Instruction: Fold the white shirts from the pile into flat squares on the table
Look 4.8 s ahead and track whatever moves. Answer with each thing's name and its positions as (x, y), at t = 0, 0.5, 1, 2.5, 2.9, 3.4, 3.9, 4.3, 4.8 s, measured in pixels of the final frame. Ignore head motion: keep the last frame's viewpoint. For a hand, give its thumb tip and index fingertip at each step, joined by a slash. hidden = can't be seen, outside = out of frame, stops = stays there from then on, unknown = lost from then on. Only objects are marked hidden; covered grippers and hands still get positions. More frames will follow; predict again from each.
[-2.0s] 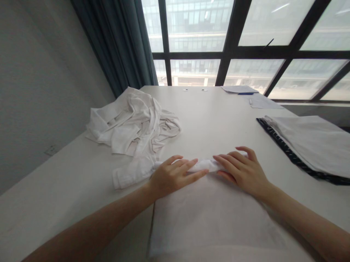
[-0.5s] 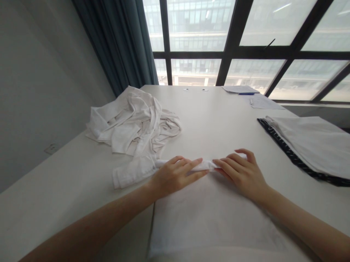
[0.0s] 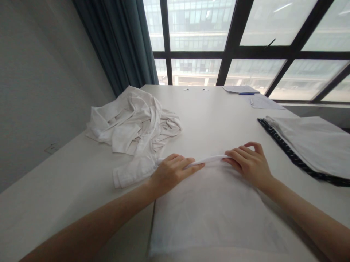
folded white shirt: (212, 205) (208, 198) (207, 197) (204, 183) (204, 182) (202, 174) (202, 173) (207, 176) (207, 178)
left hand: (192, 170)/(204, 165) (182, 161)/(191, 157) (188, 173)/(196, 162) (191, 178)/(193, 159) (193, 194)/(199, 166) (193, 180)/(198, 159) (189, 183)/(199, 164) (192, 190)/(204, 173) (191, 178)/(193, 157)
right hand: (224, 158)/(226, 156) (232, 151)/(230, 151) (216, 169)/(207, 158) (212, 176)/(204, 159) (214, 181)/(206, 163) (211, 183)/(201, 168) (216, 173)/(207, 157) (227, 156)/(220, 153) (224, 159)/(219, 145)

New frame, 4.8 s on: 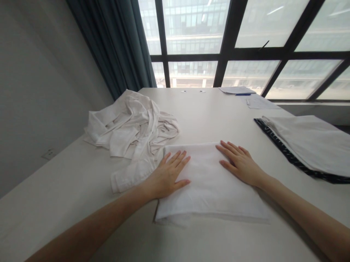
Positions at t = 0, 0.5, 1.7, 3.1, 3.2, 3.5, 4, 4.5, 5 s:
folded white shirt: (205, 180) (203, 169) (202, 161) stops
left hand: (189, 180)/(191, 159) (182, 167)/(178, 149) (190, 191)/(191, 162) (189, 190)/(198, 176) (189, 190)/(198, 176) (189, 186)/(194, 182) (192, 199)/(194, 196) (187, 181)/(195, 174) (186, 178)/(193, 165)
right hand: (221, 160)/(217, 146) (230, 152)/(224, 141) (220, 164)/(213, 155) (215, 191)/(209, 181) (216, 187)/(211, 183) (219, 182)/(214, 184) (219, 187)/(219, 193) (227, 162)/(223, 163) (226, 163)/(217, 158)

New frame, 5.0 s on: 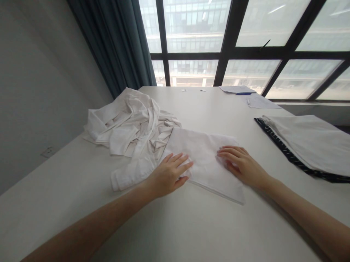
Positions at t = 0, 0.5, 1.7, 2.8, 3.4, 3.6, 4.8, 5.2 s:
folded white shirt: (203, 160) (222, 189) (202, 190) (205, 185) (202, 178) (202, 178) (203, 179) (202, 181)
left hand: (186, 176)/(194, 164) (193, 202)/(206, 191) (178, 165)/(174, 149) (192, 183)/(196, 164) (194, 179)/(196, 155) (195, 182)/(195, 154) (173, 171)/(169, 171) (169, 169)/(167, 172)
right hand: (226, 161)/(217, 157) (227, 158)/(216, 152) (216, 182)/(206, 160) (210, 151)/(205, 141) (210, 191)/(204, 165) (213, 205)/(206, 171) (234, 161)/(232, 151) (231, 167)/(228, 154)

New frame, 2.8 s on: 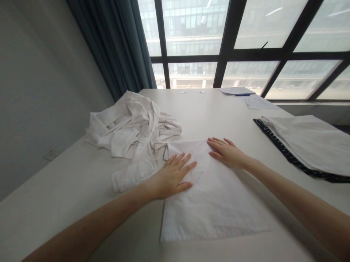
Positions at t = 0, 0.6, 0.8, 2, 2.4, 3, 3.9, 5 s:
folded white shirt: (205, 186) (202, 179) (202, 179) (203, 180) (202, 182) (203, 183) (272, 162) hidden
left hand: (192, 185)/(196, 165) (194, 180)/(195, 156) (195, 183)/(195, 156) (173, 172)/(169, 172) (169, 170)/(167, 173) (177, 185)/(189, 172) (176, 177)/(182, 165) (178, 178)/(184, 165)
right hand: (210, 152)/(205, 142) (210, 192)/(204, 166) (212, 206)/(206, 172) (233, 162)/(231, 151) (230, 168)/(228, 154) (230, 154)/(227, 150) (280, 134)/(275, 120) unknown

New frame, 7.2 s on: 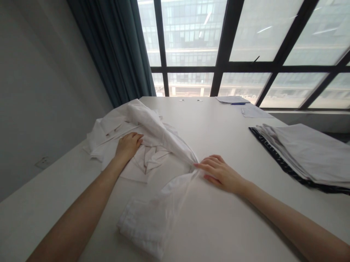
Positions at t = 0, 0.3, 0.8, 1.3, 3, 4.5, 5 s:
white button-up shirt: (147, 142) (149, 139) (154, 135) (170, 149) (179, 158) (179, 151) (179, 151)
left hand: (141, 139)/(142, 136) (132, 141)/(137, 134) (134, 118)/(137, 118) (182, 159)/(185, 161) (141, 165)/(137, 170) (152, 181)/(140, 149) (138, 167)/(140, 166)
right hand: (205, 175)/(195, 166) (208, 168)/(205, 167) (223, 146)/(221, 146) (263, 133)/(260, 132) (231, 147)/(229, 146) (237, 180)/(234, 182) (234, 183)/(232, 188)

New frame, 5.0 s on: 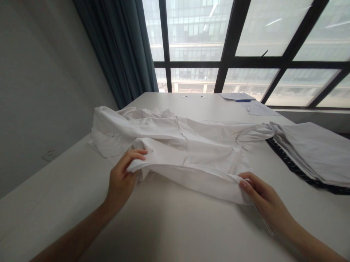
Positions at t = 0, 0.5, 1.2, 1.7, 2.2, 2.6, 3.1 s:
white button-up shirt: (185, 147) (184, 147) (184, 148) (187, 166) (187, 166) (186, 171) (185, 169)
left hand: (143, 162)/(144, 161) (139, 158)/(141, 154) (112, 149)/(113, 157) (131, 155)/(132, 165) (133, 158)/(128, 161) (125, 169)/(116, 172) (132, 135)/(133, 135)
right hand: (240, 181)/(237, 186) (243, 177)/(241, 180) (255, 169)/(253, 172) (245, 185)/(247, 200) (251, 173)/(248, 164) (251, 174)/(248, 170) (255, 153)/(252, 152)

